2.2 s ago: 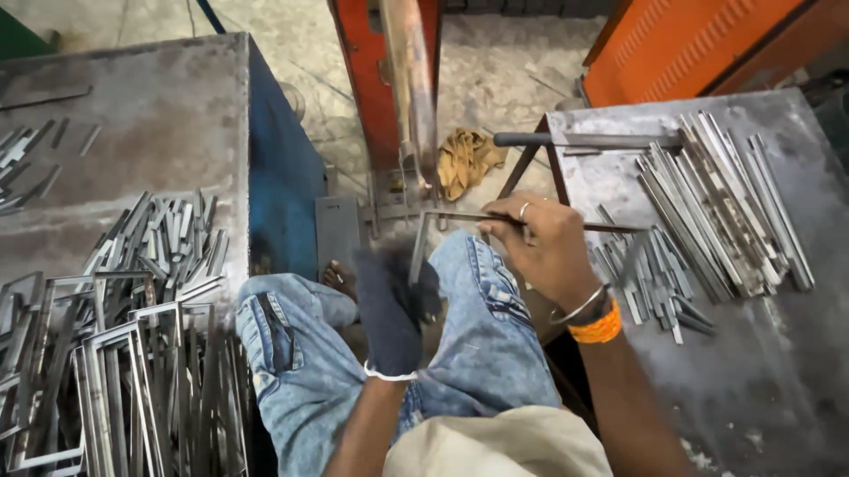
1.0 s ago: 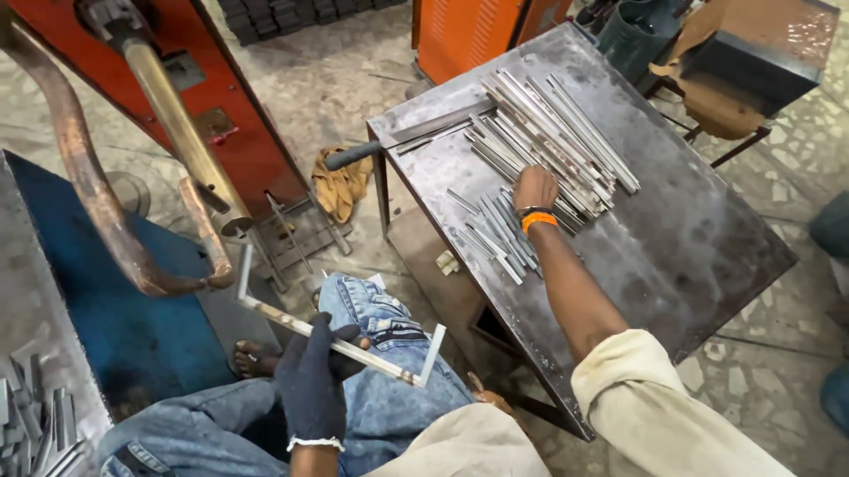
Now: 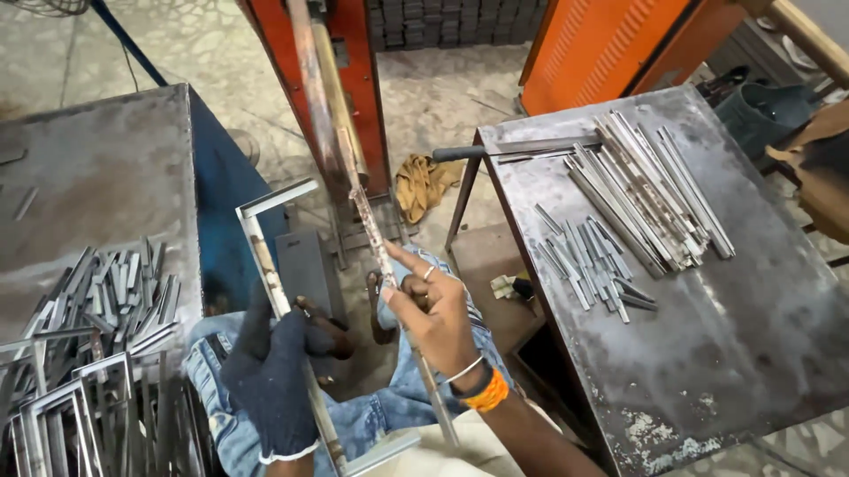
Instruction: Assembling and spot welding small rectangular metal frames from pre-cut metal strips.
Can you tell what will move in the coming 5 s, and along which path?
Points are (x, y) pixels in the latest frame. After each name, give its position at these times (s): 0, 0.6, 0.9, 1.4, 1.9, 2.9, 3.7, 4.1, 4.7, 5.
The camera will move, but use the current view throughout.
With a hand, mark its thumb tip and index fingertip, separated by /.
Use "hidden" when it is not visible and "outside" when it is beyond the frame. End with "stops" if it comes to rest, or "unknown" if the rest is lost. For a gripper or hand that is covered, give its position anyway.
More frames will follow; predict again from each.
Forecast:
U-shaped metal frame piece: (295, 339) (327, 342) (325, 344) (323, 337) (346, 328) (485, 232) (482, 250) (465, 271) (257, 359) (270, 346)
long rust-spotted metal strip: (402, 311) (393, 308) (394, 315) (392, 308) (410, 290) (469, 166) (474, 185) (455, 203) (246, 287) (256, 278)
left hand: (294, 317)/(278, 282) (328, 318)/(315, 289) (323, 319)/(306, 291) (322, 315)/(303, 282) (352, 311)/(317, 273) (358, 219)/(342, 194) (364, 233)/(357, 211) (343, 263)/(343, 247) (340, 250)/(355, 247) (273, 239)/(303, 264)
right hand: (388, 295)/(388, 243) (381, 296)/(383, 244) (380, 297)/(382, 245) (382, 293)/(384, 240) (402, 270)/(403, 219) (418, 193)/(387, 177) (429, 208)/(401, 191) (415, 227)/(387, 210) (409, 249)/(416, 208) (382, 272)/(390, 230)

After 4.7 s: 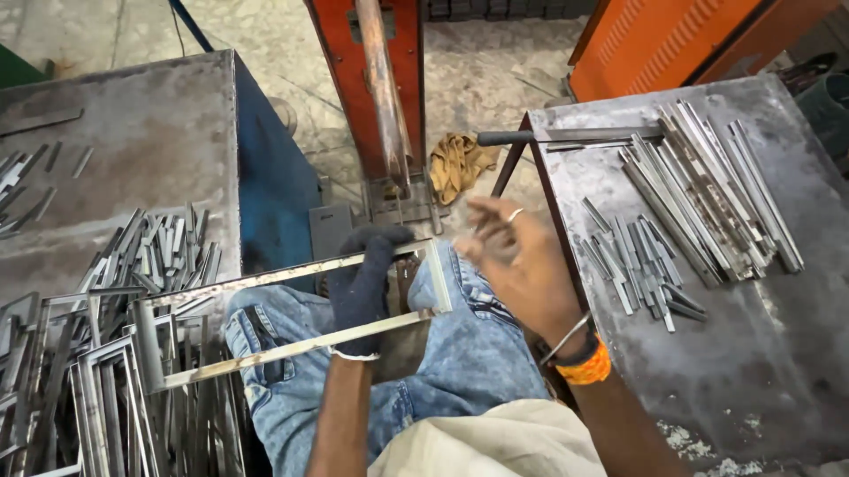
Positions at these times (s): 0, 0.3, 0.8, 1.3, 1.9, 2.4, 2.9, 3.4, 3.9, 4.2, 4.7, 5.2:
U-shaped metal frame piece: (299, 347) (314, 338) (307, 325) (295, 296) (298, 303) (185, 341) (160, 384) hidden hidden hidden hidden hidden
long rust-spotted metal strip: (289, 274) (302, 268) (282, 258) (269, 229) (278, 237) (184, 347) hidden hidden hidden hidden hidden hidden
left hand: (384, 241)/(398, 238) (321, 230)/(349, 257) (268, 222)/(314, 267) (263, 185)/(307, 234) (272, 197)/(313, 246) (200, 342)/(185, 355) (179, 386)/(166, 380) (478, 268)/(479, 255) (507, 270)/(509, 260) (510, 269)/(513, 261) (504, 267)/(507, 259) (521, 269)/(525, 262)
right hand: (459, 246)/(468, 203) (427, 268)/(437, 224) (412, 244)/(418, 212) (401, 213)/(406, 184) (405, 226)/(430, 189) (386, 315)/(388, 301) (375, 315)/(374, 301) (518, 242)/(525, 242) (635, 214)/(637, 213) (630, 211)/(634, 210) (635, 214)/(644, 212) (627, 204)/(631, 202)

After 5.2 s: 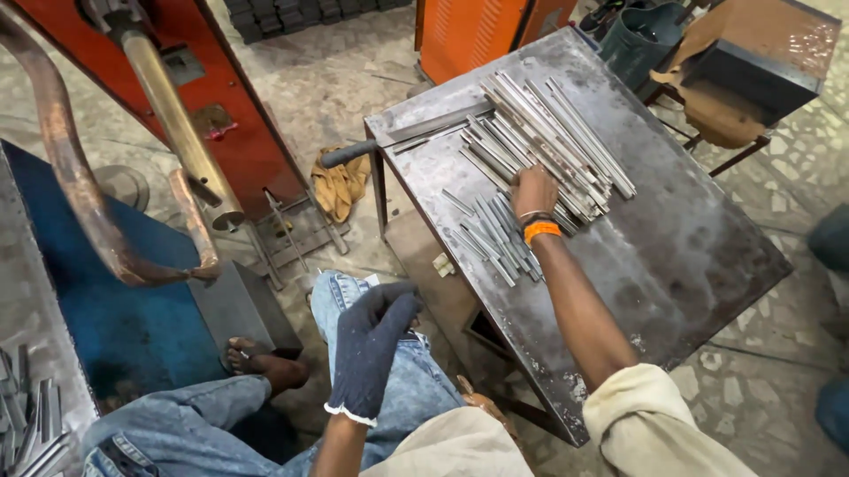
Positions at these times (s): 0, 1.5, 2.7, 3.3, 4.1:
long shiny metal strip: hidden (344, 251) (5, 416) (10, 404) (50, 386)
left hand: (407, 302)/(413, 290) (355, 255)/(365, 243) (133, 335)/(118, 332) (132, 322)/(122, 321) (143, 326)/(141, 320)
right hand: (513, 187)/(516, 184) (436, 222)/(442, 217) (212, 318)/(212, 277) (208, 305)/(213, 268) (222, 314)/(243, 232)

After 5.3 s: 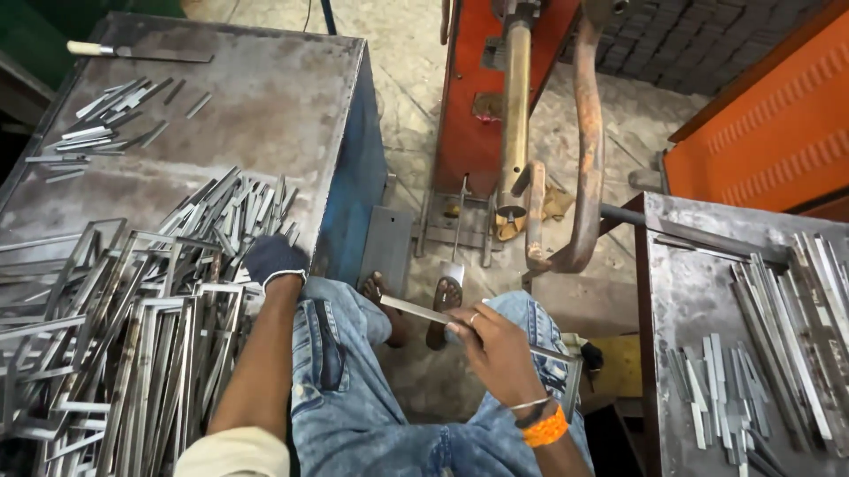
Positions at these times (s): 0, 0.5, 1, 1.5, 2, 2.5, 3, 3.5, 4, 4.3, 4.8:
long shiny metal strip: (478, 329) (477, 329) (542, 347) (686, 325) (696, 322) (698, 312) (702, 324) (568, 355) (533, 333) (538, 343) (533, 344)
short metal strip: (573, 387) (570, 386) (642, 420) (836, 439) outside outside outside (694, 312) (645, 376) (649, 391) (644, 395)
short metal strip: hidden hidden hidden (517, 281) (538, 275) (546, 273) (545, 289) (439, 376) (468, 256) (479, 260) (477, 262)
left hand: (292, 249)/(279, 251) (308, 251)/(303, 253) (290, 204)/(297, 221) (515, 300)/(513, 258) (538, 288)/(533, 257) (545, 280)/(543, 253) (554, 295)/(540, 253) (568, 371)/(583, 364) (528, 322)/(539, 322) (532, 330)/(544, 331) (526, 332)/(539, 333)
right hand: (452, 325)/(451, 314) (452, 325)/(450, 314) (504, 342)/(509, 327) (622, 305)/(642, 291) (620, 303)/(639, 283) (622, 295)/(642, 280) (631, 307)/(647, 293) (628, 344)/(597, 336) (721, 337)/(724, 337) (736, 332)/(745, 335) (736, 329)/(745, 330)

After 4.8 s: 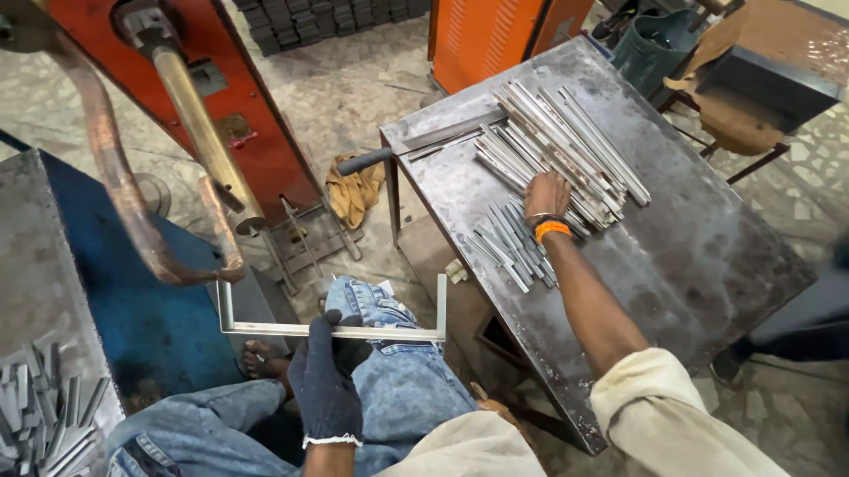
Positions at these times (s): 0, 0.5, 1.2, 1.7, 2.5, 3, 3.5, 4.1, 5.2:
long shiny metal strip: (332, 331) (273, 353) (186, 449) (228, 464) (232, 454) (233, 430) (381, 268) (384, 302) (381, 312)
short metal strip: (442, 306) (392, 319) outside outside outside outside (256, 308) (237, 308) (231, 312)
short metal strip: (225, 303) (146, 326) (116, 305) (170, 303) (178, 299) (173, 288) (464, 186) (471, 228) (470, 238)
long rust-spotted metal strip: hidden (536, 152) (435, 302) (320, 398) (308, 396) (309, 375) (339, 209) (354, 231) (349, 240)
left hand: (315, 328)/(335, 318) (255, 349)/(276, 338) (165, 422)/(141, 379) (210, 436)/(171, 393) (217, 424)/(200, 382) (219, 413)/(182, 369) (350, 347)/(313, 319) (236, 303)/(219, 277) (231, 308)/(188, 282)
right hand: (526, 194)/(530, 191) (523, 164)/(527, 153) (404, 276)/(409, 237) (282, 375)/(271, 306) (270, 372)/(264, 302) (272, 353)/(262, 286) (317, 255)/(277, 226) (297, 268)/(256, 254) (303, 265)/(258, 254)

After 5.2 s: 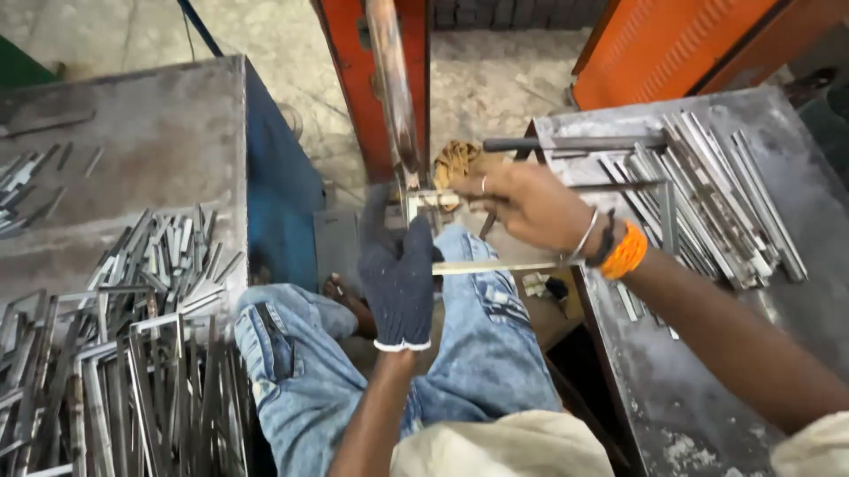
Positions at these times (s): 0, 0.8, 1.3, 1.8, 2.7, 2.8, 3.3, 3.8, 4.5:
long shiny metal strip: (544, 264) (542, 263) (453, 314) (340, 346) (313, 338) (318, 338) (317, 325) (311, 307) (323, 301)
short metal strip: (414, 223) (407, 232) (364, 277) (192, 345) (168, 343) (172, 349) (173, 327) (171, 310) (182, 305)
short metal strip: (667, 217) (664, 215) (549, 251) (462, 279) (432, 251) (432, 249) (430, 242) (427, 231) (436, 224)
long rust-spotted metal strip: (537, 191) (533, 193) (472, 242) (319, 277) (286, 268) (286, 272) (286, 257) (282, 242) (295, 237)
left hand: (423, 217)/(390, 186) (426, 228)/(387, 193) (441, 272)/(441, 265) (401, 261)/(407, 246) (279, 230)/(319, 278) (276, 232)/(318, 277) (277, 215)/(313, 267) (276, 196)/(312, 248) (285, 214)/(321, 264)
right hand: (480, 204)/(450, 181) (483, 208)/(453, 189) (430, 253)/(400, 231) (472, 262)/(481, 218) (418, 249)/(427, 217) (415, 247)/(426, 218) (416, 233)/(424, 212) (416, 217)/(425, 196) (420, 227)/(450, 184)

